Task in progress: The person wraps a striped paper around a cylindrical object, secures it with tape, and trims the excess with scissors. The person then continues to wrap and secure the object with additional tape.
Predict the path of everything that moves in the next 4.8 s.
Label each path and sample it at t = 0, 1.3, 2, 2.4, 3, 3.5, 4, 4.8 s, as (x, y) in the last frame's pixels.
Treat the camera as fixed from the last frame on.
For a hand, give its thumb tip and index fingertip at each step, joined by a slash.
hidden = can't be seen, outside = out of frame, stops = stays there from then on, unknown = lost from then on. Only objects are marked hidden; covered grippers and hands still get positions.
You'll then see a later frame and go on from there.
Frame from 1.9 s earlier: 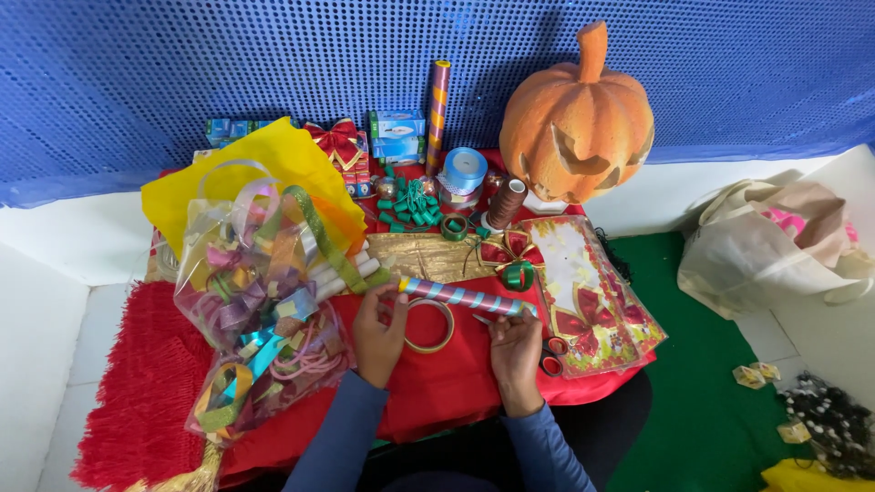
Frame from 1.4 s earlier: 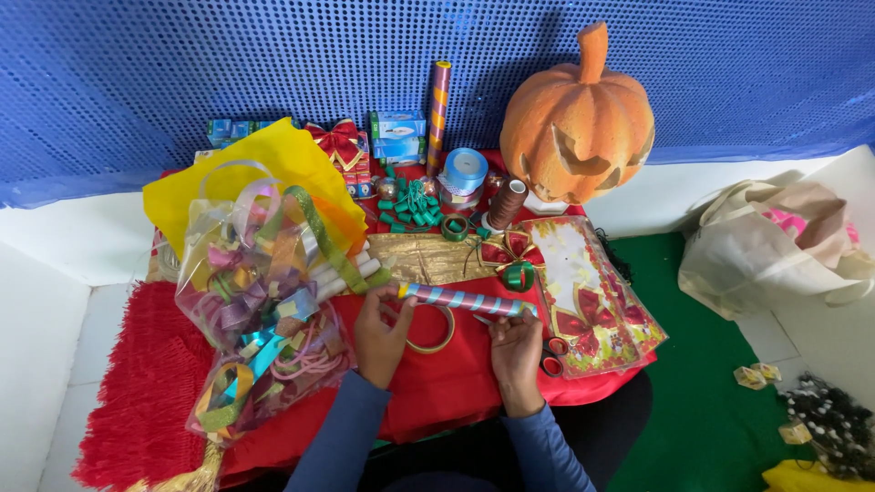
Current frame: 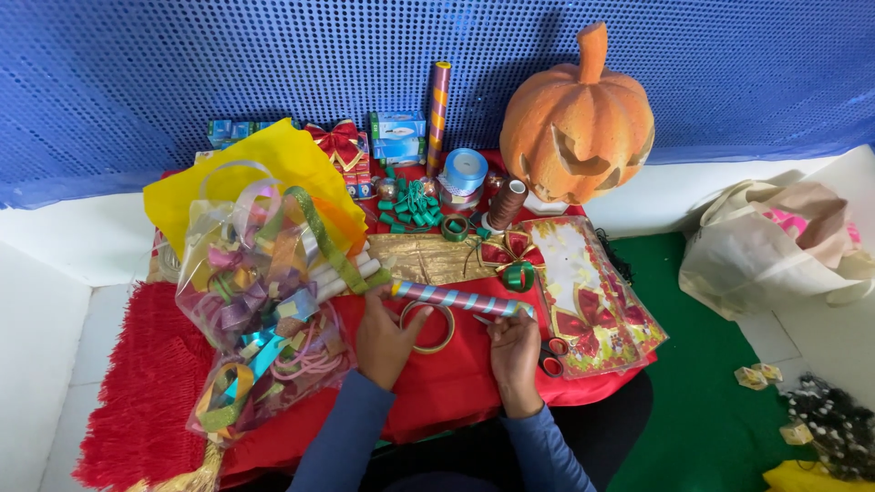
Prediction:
blue and maroon striped tube with yellow ends: (463, 299) (441, 296) (443, 297) (447, 300) stops
left hand: (430, 310)/(388, 291) (421, 307)/(362, 283) (425, 311)/(367, 288) (426, 310)/(370, 289) (419, 305)/(374, 288) (415, 305)/(374, 287) (411, 305)/(378, 286) (401, 305)/(377, 285)
right hand: (523, 311)/(513, 317) (500, 319)/(499, 300) (485, 319)/(499, 301) (491, 318)/(507, 299) (494, 315)/(507, 298) (494, 314)/(505, 298) (499, 313)/(501, 302) (500, 316)/(501, 304)

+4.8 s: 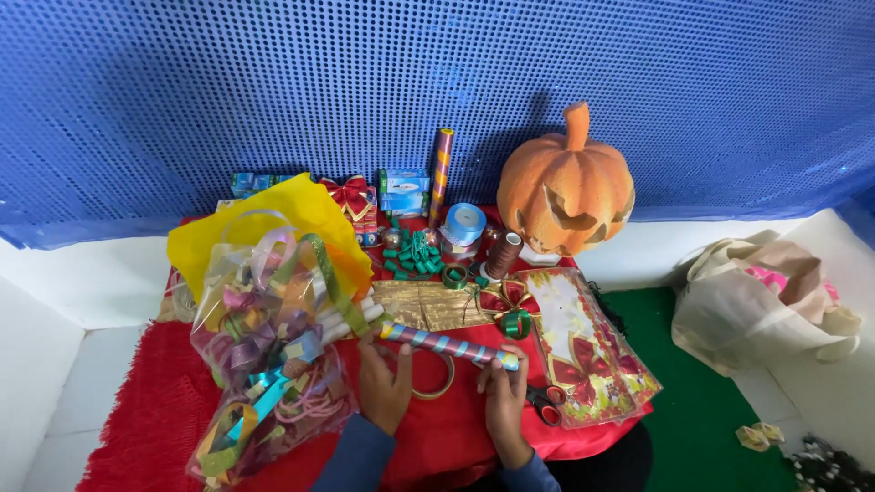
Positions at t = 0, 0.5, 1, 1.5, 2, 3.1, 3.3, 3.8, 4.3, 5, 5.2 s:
left hand: (405, 348)/(381, 329) (396, 347)/(383, 330) (398, 347)/(384, 330) (400, 344)/(385, 329) (400, 343)/(384, 329) (387, 346)/(383, 332) (383, 346)/(381, 332) (383, 354)/(376, 335) (397, 356)/(378, 340) stops

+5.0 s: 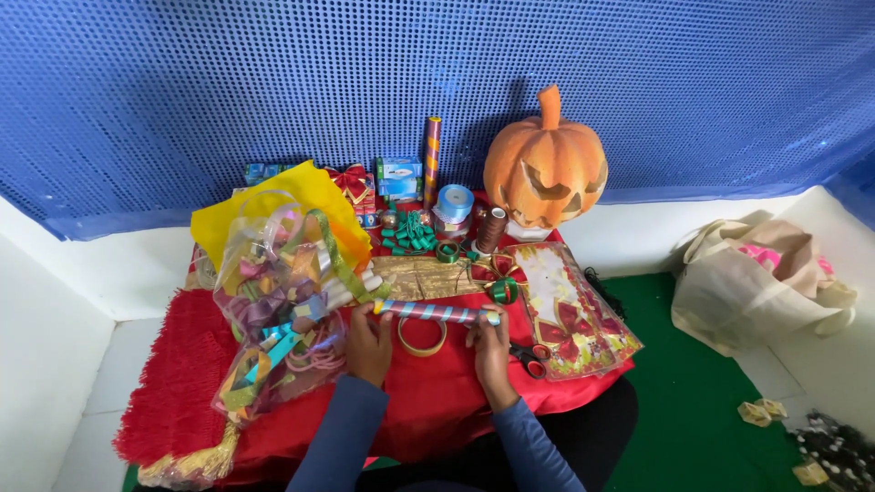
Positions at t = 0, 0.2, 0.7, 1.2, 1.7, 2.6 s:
blue and maroon striped tube with yellow ends: (436, 312) (437, 313) (437, 313) (444, 315) (420, 353) (332, 431)
left hand: (389, 314)/(371, 304) (388, 315)/(372, 306) (388, 316)/(374, 306) (385, 317)/(380, 310) (409, 395)/(395, 364) (344, 443)/(341, 427)
right hand: (484, 316)/(485, 306) (484, 315)/(485, 306) (484, 315)/(487, 305) (494, 315)/(496, 307) (478, 366)/(474, 357) (396, 451)/(389, 438)

